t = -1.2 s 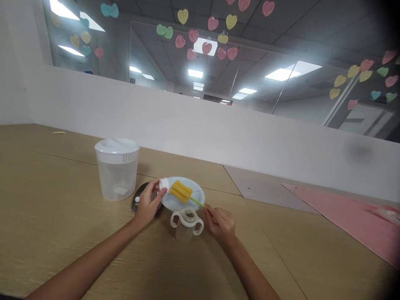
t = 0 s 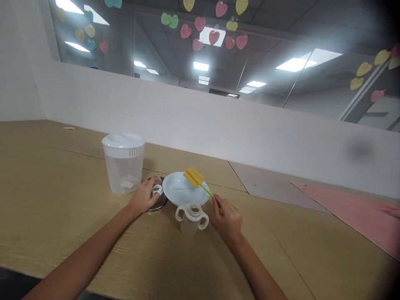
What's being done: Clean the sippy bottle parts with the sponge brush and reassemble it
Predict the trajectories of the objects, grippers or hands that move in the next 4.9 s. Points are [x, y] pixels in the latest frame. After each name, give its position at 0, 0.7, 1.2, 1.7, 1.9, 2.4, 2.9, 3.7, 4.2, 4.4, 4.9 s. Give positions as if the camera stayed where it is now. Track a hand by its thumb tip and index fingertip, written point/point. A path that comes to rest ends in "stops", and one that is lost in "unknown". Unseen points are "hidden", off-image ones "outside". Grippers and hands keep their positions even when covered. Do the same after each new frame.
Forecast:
yellow sponge brush with green handle: [204, 187] [203, 188] [204, 188] [205, 188] [205, 188] [216, 183] [194, 197] [193, 198] [219, 185] [218, 185] [225, 184]
clear sippy bottle with white handles: [191, 219] [191, 219] [191, 219] [192, 226] [193, 226] [181, 208] [160, 181] [169, 184] [162, 180] [160, 179] [183, 236]
left hand: [157, 192]/[161, 182] [161, 195]/[167, 188] [191, 229]/[190, 201] [194, 232]/[195, 207] [196, 239]/[198, 218] [187, 217]/[185, 198] [164, 185]/[164, 170] [165, 188]/[175, 177] [162, 183]/[175, 175] [163, 181]/[166, 170] [183, 254]/[191, 219]
right hand: [215, 200]/[213, 195] [214, 201]/[212, 196] [214, 201]/[212, 197] [215, 201]/[213, 197] [215, 201]/[213, 197] [222, 200]/[219, 195] [209, 208]/[203, 198] [205, 209]/[201, 202] [230, 197]/[227, 194] stops

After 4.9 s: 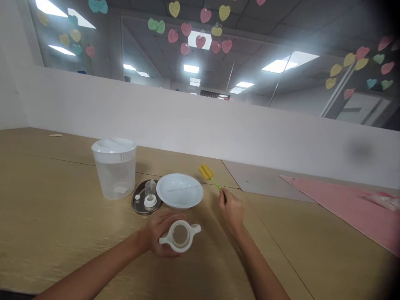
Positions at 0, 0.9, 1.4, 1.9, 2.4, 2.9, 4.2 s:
yellow sponge brush with green handle: [214, 181] [202, 203] [201, 208] stops
thin wire straw brush: [182, 188] [182, 188] [182, 188] [179, 191] [178, 189] [197, 159] [211, 164]
clear nipple with weighted straw: [141, 193] hidden hidden hidden hidden [158, 197] [180, 202]
left hand: [179, 252]/[185, 218] [157, 195]/[161, 196] [147, 189]/[147, 190] [150, 191]/[145, 195] [141, 189]/[144, 192] [157, 184]/[163, 182] [176, 202]/[179, 203]
right hand: [223, 192]/[221, 189] [208, 203]/[209, 210] [203, 184]/[201, 184] [201, 186]/[200, 187] [196, 190]/[194, 189] [204, 169]/[199, 164] [210, 150]/[205, 174]

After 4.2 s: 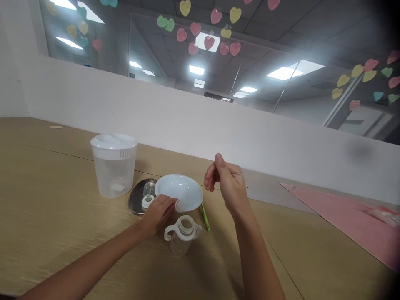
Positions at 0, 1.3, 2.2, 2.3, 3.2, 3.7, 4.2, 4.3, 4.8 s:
thin wire straw brush: [229, 172] [182, 192] hidden hidden hidden hidden hidden hidden [190, 193]
clear nipple with weighted straw: [178, 205] [174, 202] [171, 203] [171, 204] [171, 204] [171, 201] stops
right hand: [216, 153]/[208, 178] [178, 171]/[190, 194] unknown

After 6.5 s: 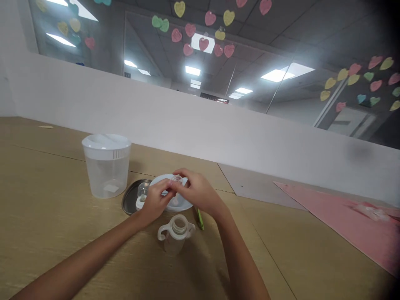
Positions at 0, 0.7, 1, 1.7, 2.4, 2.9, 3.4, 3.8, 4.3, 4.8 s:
clear sippy bottle with white handles: [176, 234] [176, 234] [176, 234] [176, 234] [176, 234] [176, 234] [176, 234] [176, 234] [177, 234] [172, 225]
white screw collar ring: [141, 202] [141, 199] [141, 198] [142, 196] [151, 190] [169, 202] [178, 205] [181, 206] [192, 196] [188, 194]
clear nipple with weighted straw: [177, 185] [189, 194] [189, 192] [189, 189] [177, 226] [178, 224] [178, 224] [178, 224] [181, 222] [175, 217]
left hand: [177, 188]/[176, 193] [150, 193]/[149, 194] [145, 195]/[145, 197] [141, 193]/[143, 192] [146, 193]/[149, 188] [156, 210]/[164, 209] [163, 220]/[166, 219] [165, 221]/[173, 219] [169, 222]/[172, 205] [171, 234]/[175, 205]
right hand: [171, 180]/[171, 176] [177, 189]/[184, 191] [178, 187]/[185, 190] [180, 185]/[187, 188] [168, 222]/[181, 213] [165, 214]/[153, 200] [179, 222]/[163, 181] [182, 223]/[166, 184] [190, 206]/[181, 195] [189, 200]/[181, 194]

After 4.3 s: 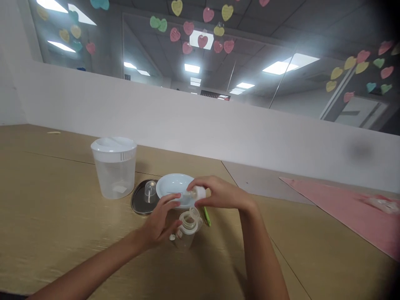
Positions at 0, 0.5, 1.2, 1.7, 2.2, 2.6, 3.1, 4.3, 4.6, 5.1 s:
clear sippy bottle with white handles: [186, 231] [180, 223] [177, 221] stops
white screw collar ring: [199, 194] [195, 192] [180, 210] [179, 210] [180, 209] [180, 209] stops
clear nipple with weighted straw: [189, 220] [182, 215] [182, 203] [180, 201] [180, 202] [181, 203] hidden hidden hidden hidden
clear dome bottle cap: [151, 191] [151, 191] [151, 191] [151, 191] [151, 191] [151, 191] [151, 191] [151, 191] [152, 191] [157, 179]
left hand: [177, 219]/[180, 203] [180, 232]/[182, 203] [177, 225]/[179, 201] [177, 225]/[179, 199] [177, 225]/[178, 200] [178, 225]/[178, 197] [177, 226]/[177, 197] [156, 190]/[156, 178] [154, 194]/[154, 184] [158, 188]/[148, 172]
right hand: [197, 204]/[188, 193] [196, 198]/[188, 193] [184, 207]/[176, 207] [185, 202]/[176, 201] [173, 197]/[191, 203] [183, 196]/[178, 198] [174, 211]/[173, 190] [165, 215]/[177, 201] [171, 215]/[176, 197] [165, 198]/[168, 173]

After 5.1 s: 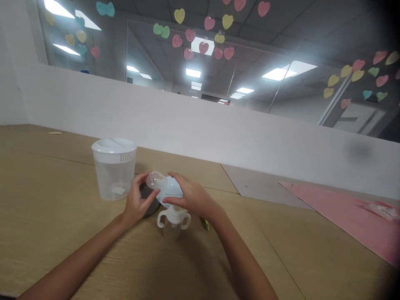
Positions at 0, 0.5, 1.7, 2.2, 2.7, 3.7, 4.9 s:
clear dome bottle cap: [156, 181] [173, 192] [177, 205] [178, 203] [179, 202] [184, 195] [179, 204]
left hand: [157, 190]/[147, 174] [172, 219]/[174, 196] [178, 225]/[178, 210] [178, 227]/[177, 209] [178, 226]/[177, 212] [178, 226]/[178, 208] [178, 227]/[179, 208]
right hand: [164, 200]/[167, 175] [171, 205]/[168, 184] [178, 222]/[165, 192] [178, 217]/[171, 201] [177, 213]/[172, 200] [180, 197]/[182, 197] [179, 218]/[173, 207]

